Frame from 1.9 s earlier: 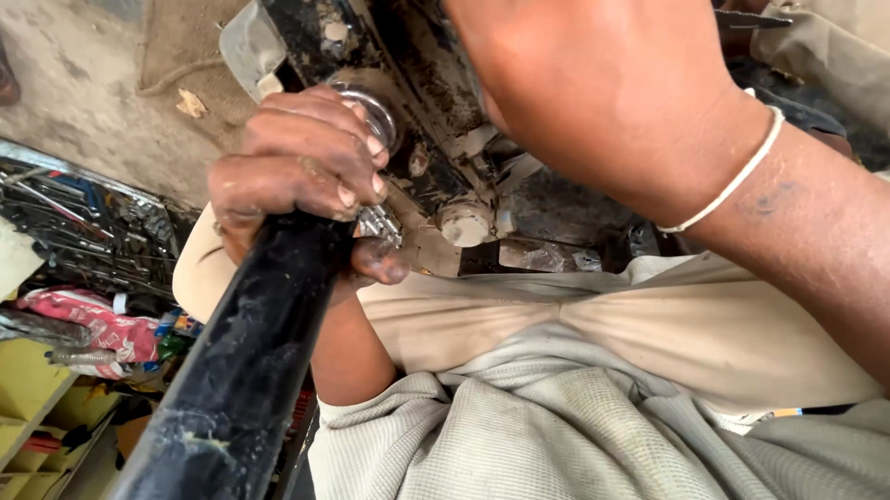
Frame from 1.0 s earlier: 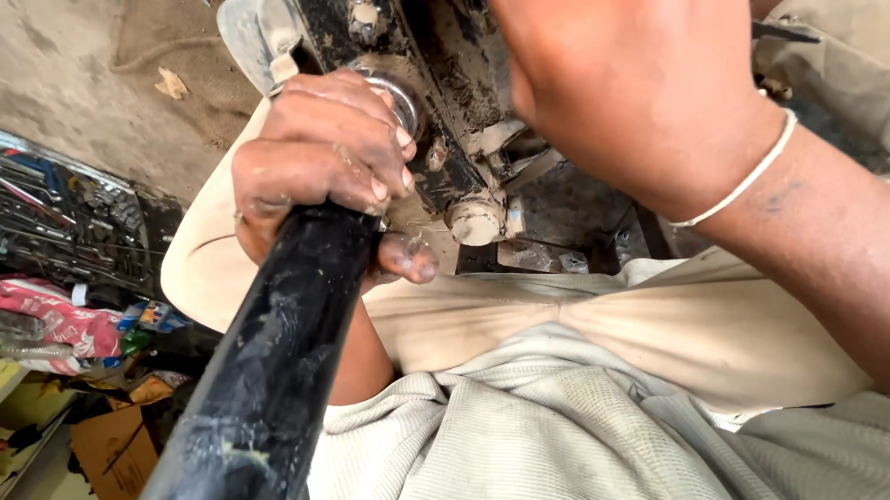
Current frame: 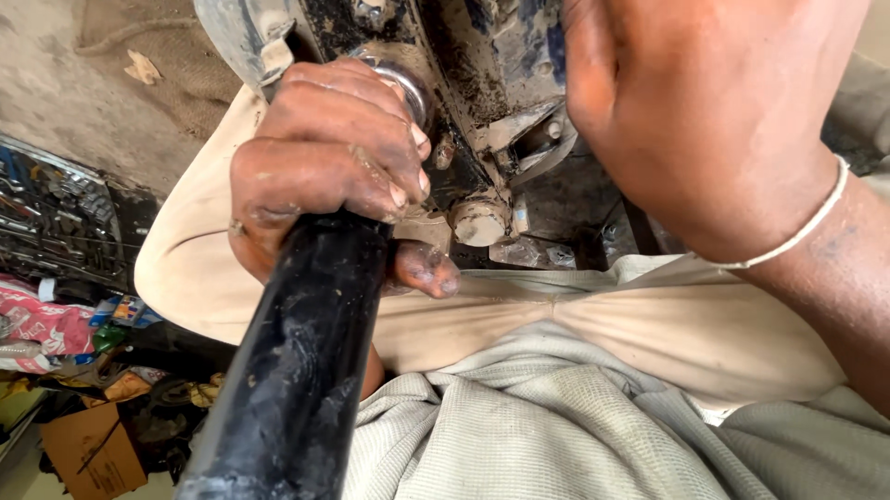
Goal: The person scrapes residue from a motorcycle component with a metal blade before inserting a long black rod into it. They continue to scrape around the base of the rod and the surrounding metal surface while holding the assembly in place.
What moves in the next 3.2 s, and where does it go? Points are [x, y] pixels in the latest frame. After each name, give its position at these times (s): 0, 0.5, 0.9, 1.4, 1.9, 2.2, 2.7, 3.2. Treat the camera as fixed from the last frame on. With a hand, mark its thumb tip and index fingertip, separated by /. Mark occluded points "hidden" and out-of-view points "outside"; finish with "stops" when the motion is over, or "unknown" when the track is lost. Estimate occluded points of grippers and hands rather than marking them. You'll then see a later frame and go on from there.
motorcycle fork assembly with black stem: [414, 100] [417, 95] [414, 83] [415, 87] [412, 129] [411, 174] [371, 188] outside
left hand: [446, 278]/[374, 199] [471, 280]/[394, 197] [484, 276]/[400, 188] [484, 276]/[402, 190] [466, 267]/[368, 204] [458, 282]/[357, 205] [389, 214]/[323, 169] [399, 11]/outside
right hand: [618, 32]/[618, 18] [596, 24]/[589, 40] [560, 24]/[550, 34] [513, 38]/[501, 38] [526, 18]/[529, 2] [492, 15]/outside [461, 40]/[455, 8] outside

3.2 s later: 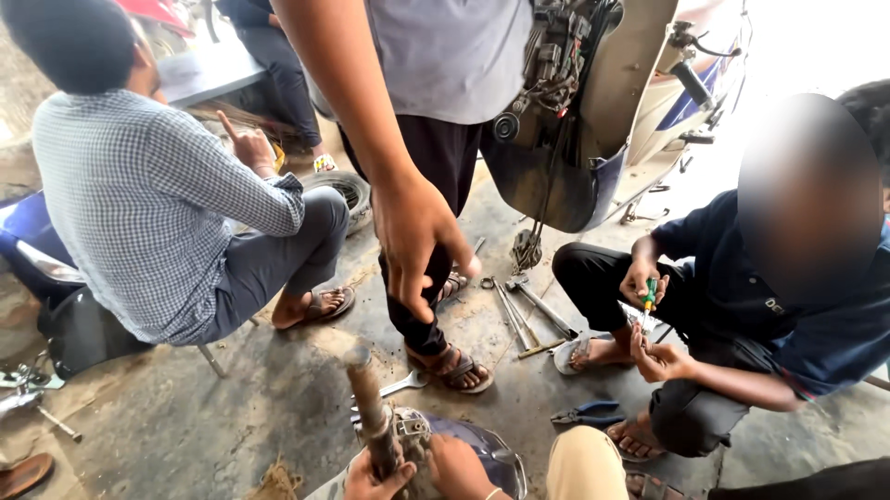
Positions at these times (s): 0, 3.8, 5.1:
motorcycle fork assembly with black stem: [410, 451] [404, 473] [412, 443]
left hand: [409, 473]/[397, 460] [407, 454]/[399, 464] [421, 446]/[418, 453]
right hand: [430, 462]/[435, 454] [453, 462]/[444, 462] unknown

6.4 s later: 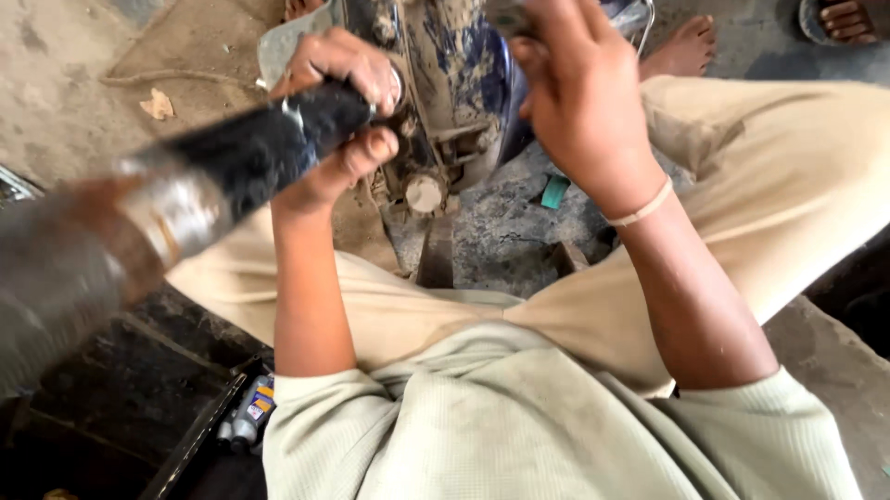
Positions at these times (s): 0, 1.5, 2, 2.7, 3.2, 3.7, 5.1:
motorcycle fork assembly with black stem: [406, 86] [389, 128] [370, 149] [360, 157] [370, 158] [371, 160] [374, 151]
flat metal scraper blade: [512, 21] hidden hidden [410, 67] hidden hidden [394, 14]
left hand: [400, 143]/[373, 95] [384, 145]/[358, 119] [371, 174]/[341, 135] [358, 166]/[329, 133] [371, 166]/[342, 127] [367, 166]/[335, 121] [358, 163]/[335, 117]
right hand: [523, 39]/[528, 15] [474, 37]/[454, 38] [456, 66]/[435, 63] [440, 76]/[402, 57] [441, 51]/[409, 19] [434, 43]/[412, 15] [446, 32]/[426, 30]

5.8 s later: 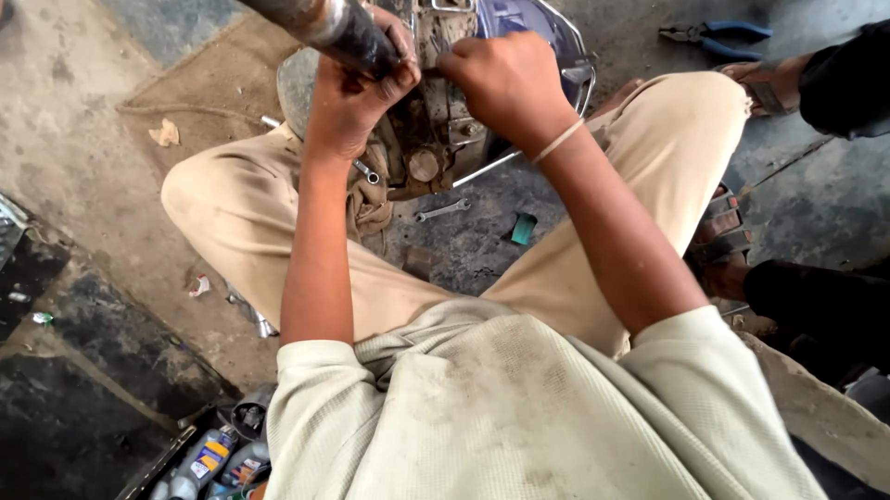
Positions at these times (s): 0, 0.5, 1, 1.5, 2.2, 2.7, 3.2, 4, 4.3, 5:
motorcycle fork assembly with black stem: [426, 81] [431, 82] [436, 76] [444, 80] [444, 80] [441, 79] [438, 69] [452, 72] [449, 72] [441, 71]
flat metal scraper blade: [437, 68] [431, 47] [466, 52] [460, 66] [470, 85] [461, 104] [454, 115] [460, 120] [459, 114] [470, 107]
left hand: [420, 82]/[403, 56] [420, 87]/[402, 60] [421, 80]/[410, 65] [431, 76]/[419, 65] [428, 86]/[415, 64] [427, 90]/[416, 69] [427, 78]/[415, 64] [438, 83]/[429, 69] [429, 81]/[420, 66] [421, 83]/[412, 70]
right hand: [470, 59]/[456, 61] [450, 52]/[446, 52] [454, 50]/[461, 50] [451, 65]/[465, 66] [457, 83]/[468, 87] [451, 108]/[458, 106] [445, 95]/[446, 106] [457, 93]/[452, 112] [454, 84]/[455, 107] [463, 118]/[465, 80]

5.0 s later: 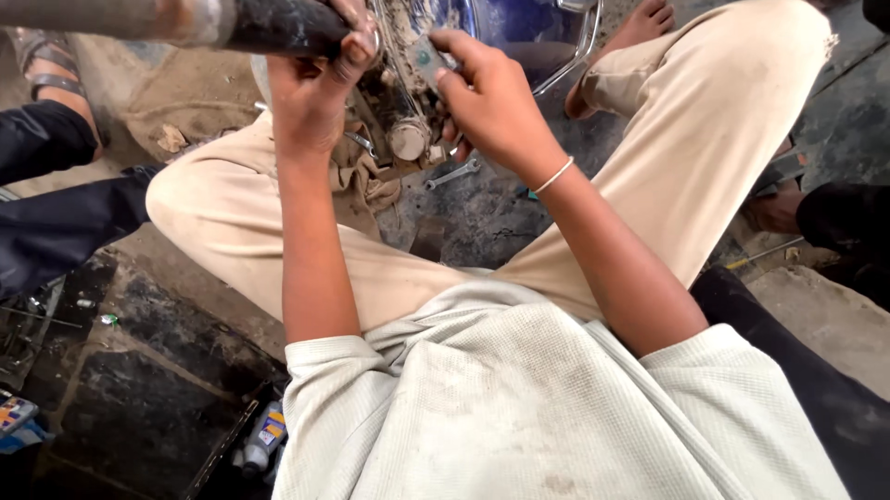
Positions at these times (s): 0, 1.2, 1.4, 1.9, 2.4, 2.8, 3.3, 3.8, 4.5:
motorcycle fork assembly with black stem: [392, 39] [377, 130] [382, 134] [393, 126] [395, 108] [384, 112] [360, 86] [338, 83] [341, 73]
flat metal scraper blade: [438, 72] [462, 89] [457, 88] [465, 92] [469, 76] [482, 98] [445, 72] [419, 106] [404, 94]
left hand: [369, 57]/[360, 42] [374, 101]/[375, 57] [379, 102]/[375, 57] [389, 84]/[383, 48] [383, 79]/[377, 23] [375, 92]/[368, 75] [351, 79]/[339, 56] [329, 84]/[323, 64] [333, 83]/[331, 63]
right hand: [431, 87]/[430, 41] [454, 107]/[444, 92] [457, 116]/[445, 83] [459, 110]/[449, 74] [456, 91]/[449, 56] [452, 91]/[457, 46] [424, 99]/[436, 28] [420, 138]/[406, 68] [434, 116]/[404, 81]

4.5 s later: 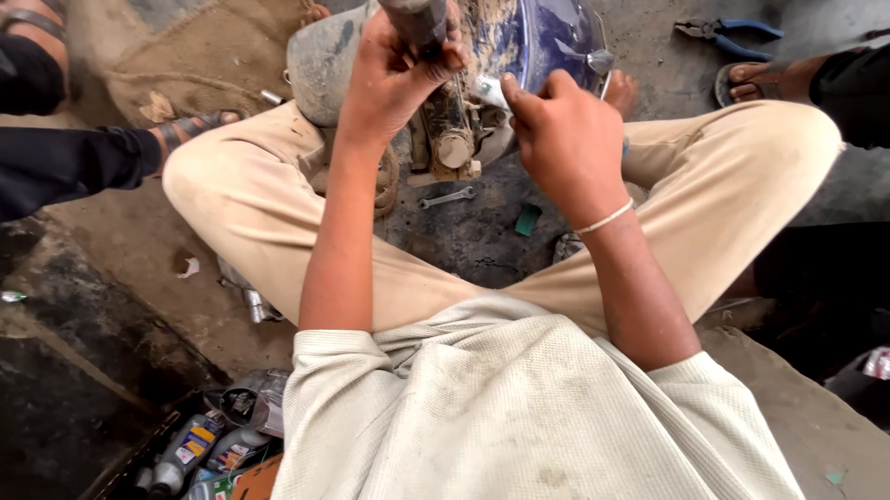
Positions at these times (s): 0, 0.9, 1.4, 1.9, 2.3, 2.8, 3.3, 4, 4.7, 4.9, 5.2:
motorcycle fork assembly with black stem: [466, 58] [472, 48] [473, 41] [477, 38] [472, 68] [478, 38] [482, 2] outside outside outside [501, 5]
flat metal scraper blade: [498, 93] [485, 68] [490, 61] [490, 62] [485, 31] [517, 67] [662, 40] [660, 59] [656, 69] [655, 71] [617, 58]
left hand: [462, 66]/[453, 47] [470, 64]/[456, 52] [470, 62]/[459, 51] [469, 62]/[454, 48] [472, 69]/[456, 57] [471, 44]/[462, 26] [499, 81]/[470, 43] [516, 58]/[483, 24] [513, 48]/[489, 24] [509, 62]/[481, 31] [514, 83]/[483, 41]
right hand: [519, 119]/[502, 81] [505, 81]/[492, 71] [517, 81]/[492, 61] [510, 94]/[492, 60] [512, 71]/[496, 26] [532, 93]/[527, 77] [659, 72]/[667, 27] [664, 91]/[667, 51] [709, 203]/[703, 212] [661, 101]/[668, 65] [618, 87]/[624, 27]

